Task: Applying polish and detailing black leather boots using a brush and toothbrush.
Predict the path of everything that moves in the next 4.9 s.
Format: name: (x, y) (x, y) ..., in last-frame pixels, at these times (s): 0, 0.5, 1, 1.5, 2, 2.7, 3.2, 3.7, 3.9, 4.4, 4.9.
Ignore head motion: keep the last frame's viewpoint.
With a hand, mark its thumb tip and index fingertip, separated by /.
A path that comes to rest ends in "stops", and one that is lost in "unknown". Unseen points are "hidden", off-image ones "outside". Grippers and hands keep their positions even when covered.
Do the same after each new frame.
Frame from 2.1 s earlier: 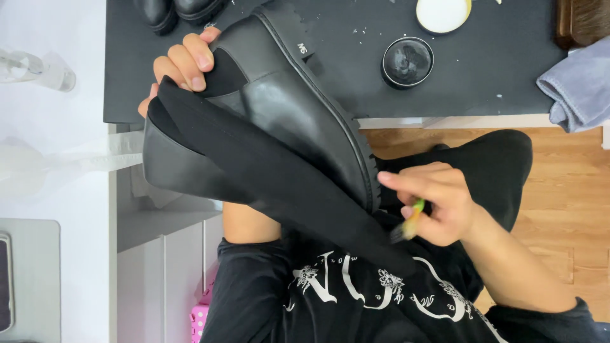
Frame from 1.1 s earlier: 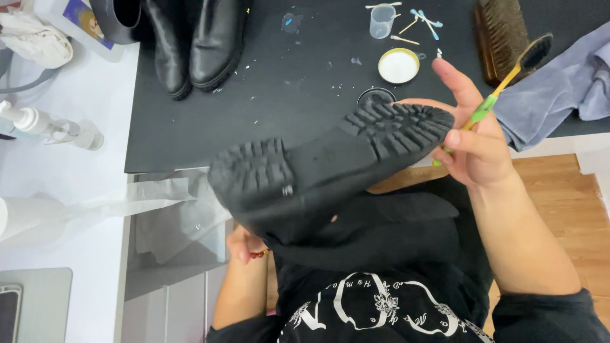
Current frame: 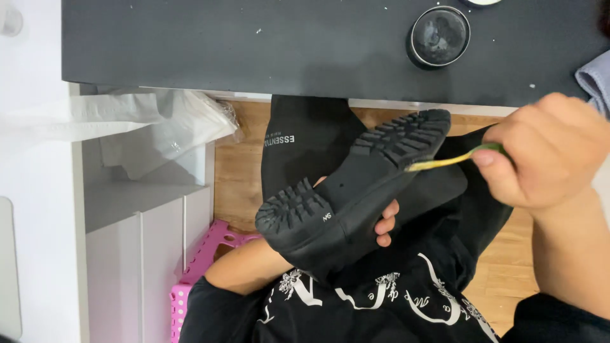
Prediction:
tall black leather boot: (351, 202) (354, 199) (343, 201) (343, 203) (342, 207) (351, 204) (345, 206) (343, 202) (338, 200) stops
yellow and green toothbrush: (467, 156) (418, 190) (476, 149) (409, 182) (436, 174) (414, 193) (452, 169) (457, 168) (434, 169) (458, 164) (445, 178)
left hand: (318, 179)/(383, 194) (335, 176)/(394, 201) (316, 182)/(372, 206) (359, 187)/(374, 219) (354, 195)/(374, 219) (371, 187)/(376, 224) (366, 196)/(372, 229) (357, 192)/(372, 224) (348, 183)/(369, 208) (355, 185)/(366, 215) (346, 192)/(361, 215)
right hand: (464, 154)/(484, 140) (431, 170)/(467, 156) (473, 151)/(501, 142) (429, 166)/(467, 161) (442, 168)/(481, 160) (437, 178)/(477, 168) (453, 175)/(491, 165) (459, 164)/(482, 156) (437, 179)/(442, 170) (459, 175)/(472, 164) (472, 160)/(490, 151)

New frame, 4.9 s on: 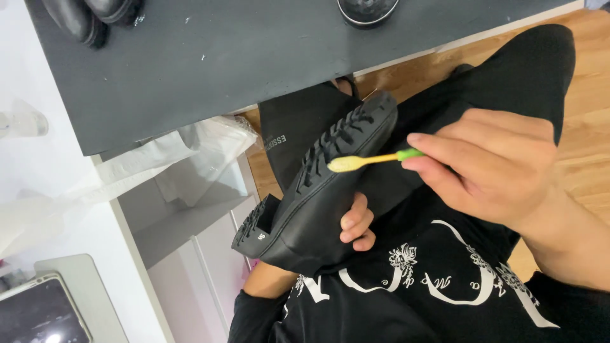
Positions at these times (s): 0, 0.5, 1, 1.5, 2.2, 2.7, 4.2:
tall black leather boot: (313, 200) (307, 207) (330, 195) (348, 186) (347, 190) (328, 200) (301, 172)
yellow and green toothbrush: (396, 156) (440, 124) (387, 167) (359, 184) (408, 144) (440, 122) (409, 118)
left hand: (323, 189)/(342, 208) (318, 190)/(343, 205) (341, 168)/(361, 178) (368, 174)/(392, 181) (358, 183)/(381, 181) (337, 192)/(365, 217) (271, 166)/(311, 100)
right hand: (418, 131)/(431, 118) (436, 121)/(452, 103) (397, 143)/(408, 126) (372, 178)/(373, 160) (412, 148)/(421, 130) (440, 120)/(452, 104) (420, 120)/(395, 125)

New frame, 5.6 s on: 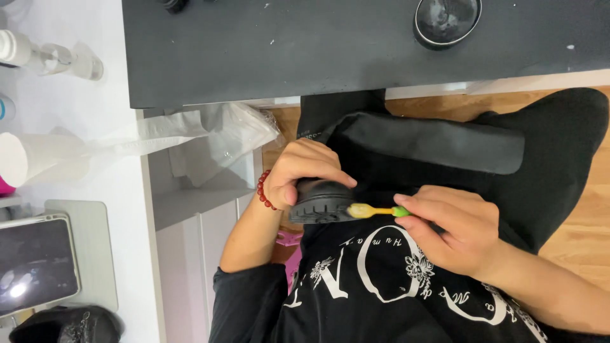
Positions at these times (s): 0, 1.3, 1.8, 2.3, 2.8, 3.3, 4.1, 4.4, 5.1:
tall black leather boot: (322, 198) (327, 184) (322, 187) (330, 190) (370, 195) (368, 197) (349, 210) (344, 222) (344, 217)
yellow and green toothbrush: (393, 212) (405, 181) (488, 13) (509, 72) (490, 186) (476, 187) (423, 212) (422, 208) (419, 207)
left hand: (291, 200)/(349, 183) (287, 173)/(342, 158) (278, 183)/(335, 162) (294, 189)/(346, 164) (360, 204)/(377, 167) (360, 215)/(376, 169) (316, 240)/(357, 182) (302, 252)/(353, 188) (290, 253)/(350, 191)
right hand: (398, 213)/(402, 194) (415, 185)/(419, 170) (500, 29)/(505, 23) (521, 71)/(508, 73) (499, 178)/(499, 155) (482, 182)/(486, 165) (435, 202)/(435, 184) (427, 205)/(427, 187) (423, 212)/(426, 196)

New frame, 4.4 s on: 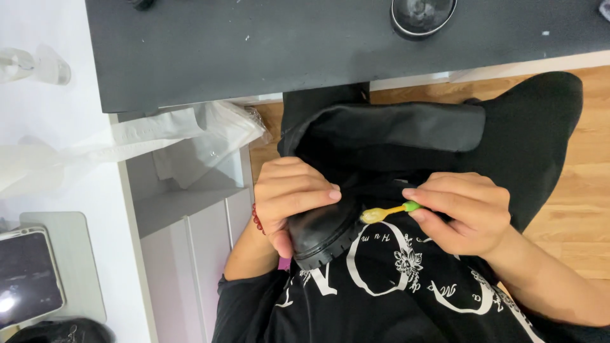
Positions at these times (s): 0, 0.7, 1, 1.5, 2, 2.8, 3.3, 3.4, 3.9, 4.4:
tall black leather boot: (324, 227) (324, 222) (373, 182) (396, 168) (401, 160) (398, 165) (391, 168) (394, 162) (394, 149) (392, 145)
yellow and green toothbrush: (404, 208) (401, 206) (484, 180) (507, 186) (461, 201) (436, 211) (481, 166) (447, 181) (437, 177) (431, 177)
left hand: (281, 261)/(333, 190) (268, 264)/(329, 194) (361, 220)/(371, 149) (388, 175)/(381, 126) (391, 140)/(384, 119) (393, 131)/(390, 116) (399, 101)/(392, 100) (406, 88)/(388, 104) (401, 75)/(378, 103) (395, 72)/(378, 97)
right hand: (409, 204)/(408, 186) (405, 211)/(407, 195) (509, 162)/(523, 147) (513, 215)/(519, 194) (487, 210)/(481, 191) (474, 202)/(472, 180) (487, 183)/(488, 164) (490, 174)/(489, 154) (450, 182)/(448, 166) (431, 199)/(427, 188)

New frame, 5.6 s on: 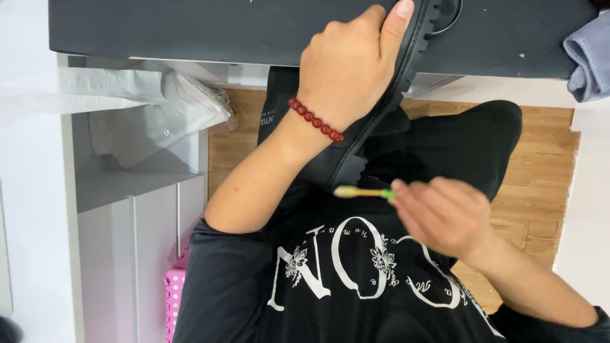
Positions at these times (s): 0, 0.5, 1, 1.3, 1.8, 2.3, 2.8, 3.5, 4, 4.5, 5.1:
tall black leather boot: (379, 114) (385, 111) (382, 110) (396, 115) (408, 132) (430, 131) (412, 154) (283, 204) (298, 193) (343, 175) (350, 165)
yellow and green toothbrush: (383, 193) (382, 204) (405, 172) (419, 153) (503, 118) (578, 104) (504, 140) (387, 158) (401, 126) (420, 162) (493, 29)
left hand: (408, 9)/(383, 43) (405, 12)/(377, 52) (401, 6)/(381, 30) (415, 26)/(383, 59) (423, 62)/(397, 80) (422, 125)/(406, 96) (408, 155)/(398, 102) (224, 118)/(318, 156) (252, 89)/(334, 186) (377, 103)/(401, 131) (351, 127)/(385, 143)
right hand: (394, 205)/(394, 189) (410, 186)/(414, 172) (415, 175)/(419, 160) (434, 158)/(439, 143) (519, 127)/(534, 102) (585, 118)/outside (528, 153)/(540, 127) (415, 153)/(420, 120) (430, 125)/(455, 96) (459, 126)/(499, 99) (497, 58)/(543, 21)

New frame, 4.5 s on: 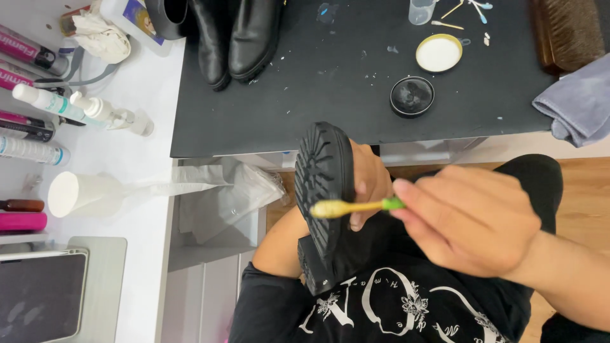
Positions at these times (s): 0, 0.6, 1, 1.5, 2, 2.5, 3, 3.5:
tall black leather boot: (335, 217) (344, 212) (347, 205) (347, 192) (348, 182) (347, 178) (348, 170) (344, 157)
yellow and green toothbrush: (381, 205) (410, 124) (407, 164) (382, 230) (389, 241) (404, 238) (389, 249) (397, 252)
left hand: (351, 172)/(369, 187) (343, 188)/(365, 196) (355, 160)/(377, 172) (351, 139)/(369, 131) (335, 123)/(351, 108) (330, 120)/(345, 96) (329, 116)/(341, 91) (311, 105)/(318, 79)
right hand: (407, 181)/(413, 163) (424, 138)/(431, 119) (426, 164)/(429, 144) (403, 223)/(401, 206) (402, 241)/(402, 226) (412, 232)/(417, 219) (402, 235)/(403, 220) (407, 248)/(409, 234)

